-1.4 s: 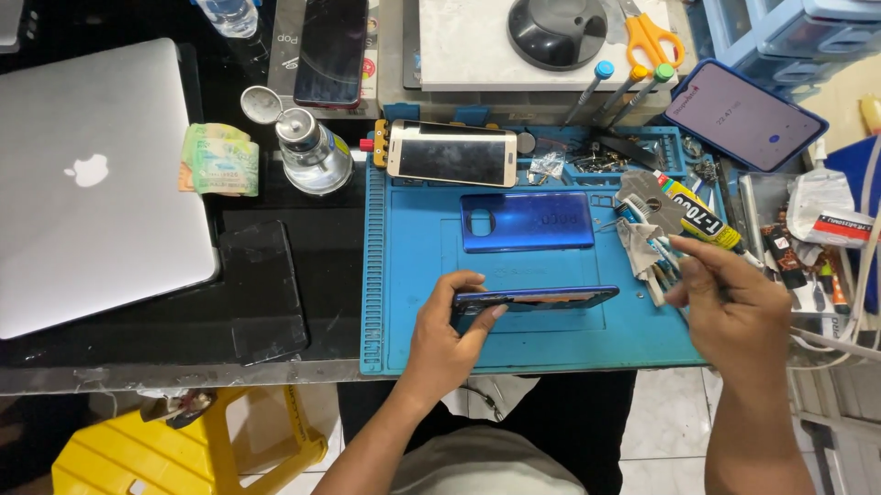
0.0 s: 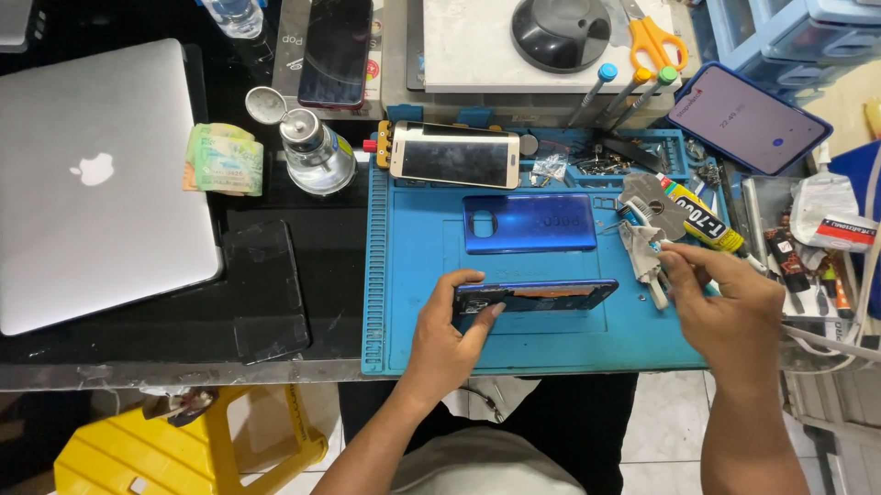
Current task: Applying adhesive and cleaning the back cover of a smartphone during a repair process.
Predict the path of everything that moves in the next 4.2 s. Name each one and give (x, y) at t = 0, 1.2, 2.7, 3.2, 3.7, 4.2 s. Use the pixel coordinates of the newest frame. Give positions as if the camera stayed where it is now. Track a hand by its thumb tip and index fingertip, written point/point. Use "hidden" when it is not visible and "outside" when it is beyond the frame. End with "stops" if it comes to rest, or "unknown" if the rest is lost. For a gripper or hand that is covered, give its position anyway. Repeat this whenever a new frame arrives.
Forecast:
small pale cleaning scrap: (658, 247) (504, 302) (503, 303) (501, 301) hidden hidden
left hand: (497, 308)/(484, 279) (495, 311)/(489, 304) (497, 311)/(488, 304) (499, 314)/(485, 298) (510, 304)/(481, 260) (515, 291)/(508, 257)
right hand: (664, 257)/(668, 245) (507, 305)/(505, 301) (506, 306)/(504, 302) (505, 305)/(507, 298) (569, 273)/(572, 263) (582, 272)/(575, 259)

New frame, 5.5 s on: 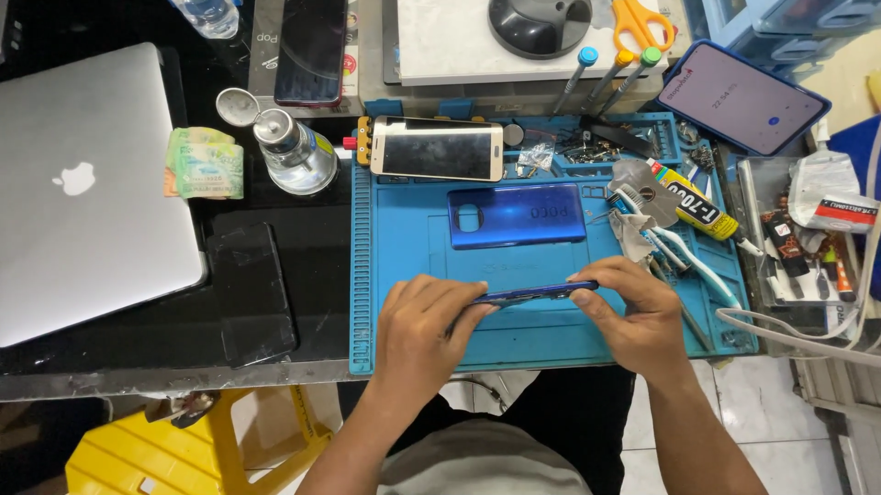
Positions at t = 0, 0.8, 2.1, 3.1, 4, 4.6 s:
opened smartphone body: (523, 294) (522, 299) (456, 284) (415, 288) (413, 288) (423, 289)
blue phone back cover: (516, 216) (516, 216) (516, 216) (515, 221) (529, 246) (528, 287)
left hand: (488, 306)/(487, 288) (452, 342)/(462, 343) (467, 310)/(463, 268) (412, 280)/(432, 256) (404, 275)/(432, 256) (412, 287)/(441, 264)
right hand: (574, 291)/(574, 280) (608, 324)/(614, 298) (556, 305)/(553, 261) (532, 258)/(545, 188) (566, 250)/(564, 254) (561, 300)/(557, 311)

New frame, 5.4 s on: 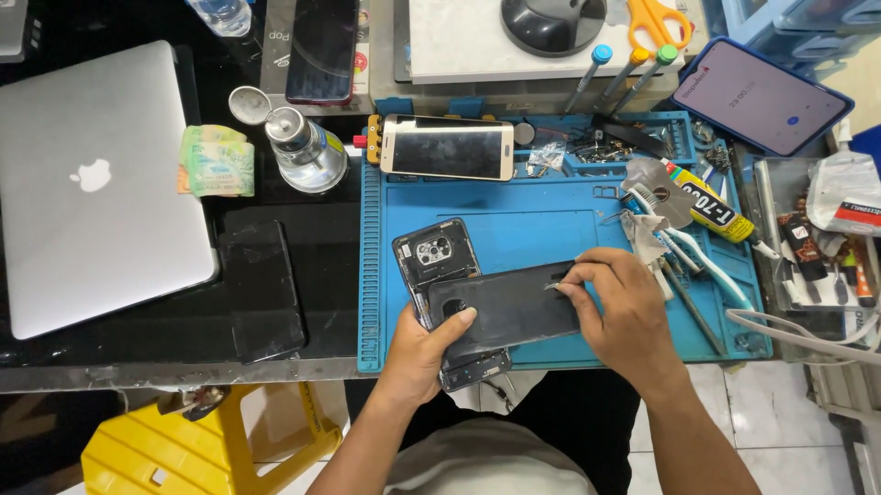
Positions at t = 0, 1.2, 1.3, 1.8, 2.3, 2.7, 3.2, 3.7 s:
opened smartphone body: (449, 300) (458, 302) (458, 301) (446, 275) stops
blue phone back cover: (507, 309) (517, 315) (519, 315) (582, 241) (571, 254) (552, 252) (504, 273) (495, 296)
small pale cleaning scrap: (553, 286) (544, 271) (546, 270) (639, 228) (617, 250) (603, 256) (561, 303) (546, 303)
left hand: (476, 309)/(462, 285) (486, 314)/(473, 292) (486, 316)/(475, 294) (457, 271)/(438, 252) (452, 276)/(396, 242) (482, 316)/(425, 262) (536, 293)/(485, 224) (537, 318)/(487, 254)
right hand: (567, 280)/(570, 284) (548, 268)/(539, 273) (548, 269)/(539, 277) (643, 233)/(631, 239) (625, 253)/(615, 252) (616, 260)/(611, 257) (567, 311)/(567, 307) (558, 297)/(555, 297)

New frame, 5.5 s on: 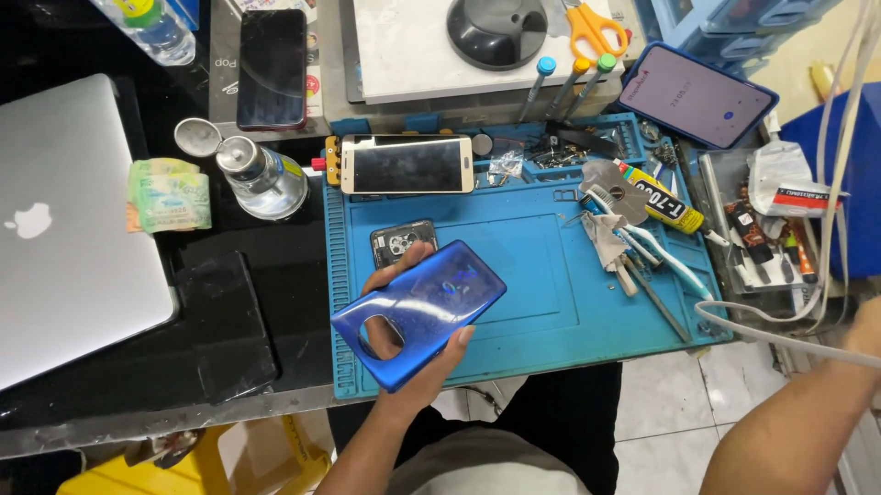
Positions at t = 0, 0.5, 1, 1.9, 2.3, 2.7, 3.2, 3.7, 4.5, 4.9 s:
blue phone back cover: (418, 315) (418, 313) (422, 293) (488, 270) (487, 277) (494, 269) (481, 280) (504, 257) (490, 261) (521, 261)
left hand: (463, 329)/(400, 271) (462, 326)/(399, 270) (460, 310)/(392, 242) (461, 283)/(468, 275) (444, 263)/(454, 268) (465, 271)/(460, 258) (436, 253)/(452, 279) (480, 311)/(478, 286) (484, 309)/(468, 266) (484, 307)/(486, 289)

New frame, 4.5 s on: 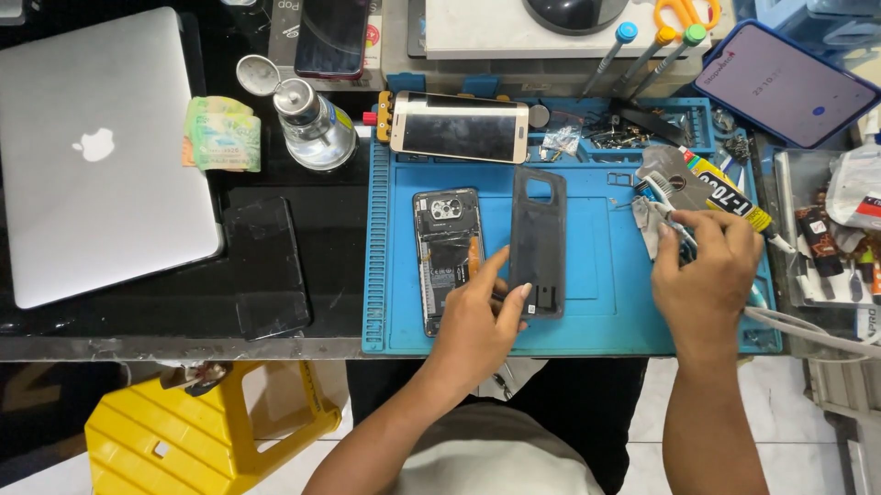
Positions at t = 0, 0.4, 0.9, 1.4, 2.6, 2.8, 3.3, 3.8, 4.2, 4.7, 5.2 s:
blue phone back cover: (538, 243) (571, 247) (553, 275) (557, 282) (550, 287) (572, 278) (589, 254) stops
left hand: (526, 291)/(513, 246) (527, 288)/(531, 272) (513, 272)/(517, 277) (512, 273)/(519, 261) (502, 275)/(510, 276) (457, 259)/(469, 266) (400, 250)/(403, 249) (413, 251)/(421, 247) (404, 252)/(417, 249) stops
right hand: (666, 230)/(678, 215) (574, 284)/(584, 226) (567, 309)/(569, 248) (567, 321)/(572, 263) (562, 326)/(575, 267) (584, 311)/(592, 260) (596, 276)/(615, 229) (592, 269)/(610, 226) stops

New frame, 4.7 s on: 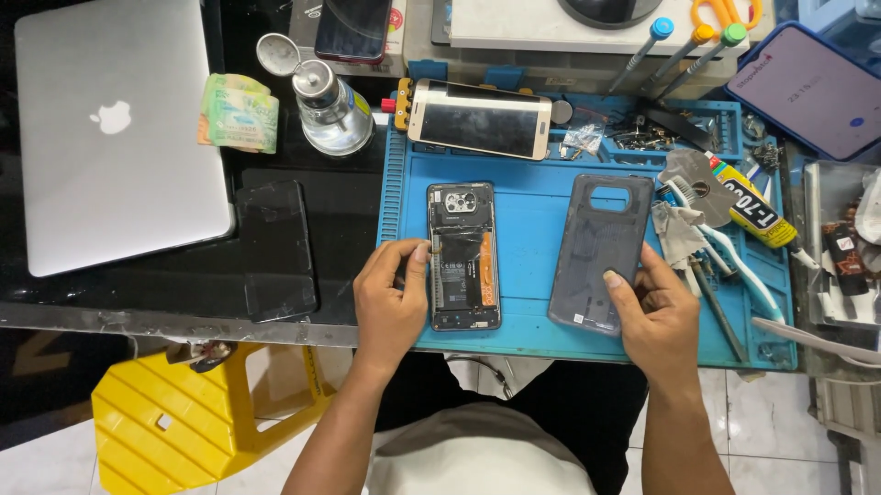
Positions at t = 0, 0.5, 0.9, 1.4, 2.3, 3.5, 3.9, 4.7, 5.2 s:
opened smartphone body: (464, 256) (464, 256) (464, 256) (464, 253) (477, 249) (461, 255) (463, 259) (470, 284) (479, 286)
blue phone back cover: (602, 253) (602, 255) (597, 256) (592, 258) (594, 256) (625, 265) (634, 252) (632, 266) (623, 279)
left hand: (420, 247)/(431, 244) (420, 248)/(430, 245) (424, 251)/(419, 236) (492, 286)/(431, 207) (492, 300)/(421, 189) (412, 240)/(496, 223) (423, 239)/(504, 226) (461, 270)/(477, 228) (477, 275)/(476, 248)
right hand: (607, 274)/(630, 229) (603, 277)/(625, 231) (605, 275)/(625, 231) (602, 278)/(620, 230) (603, 280)/(623, 234) (662, 275)/(632, 240) (683, 261)/(633, 229) (689, 272)/(637, 241) (673, 286)/(615, 261)

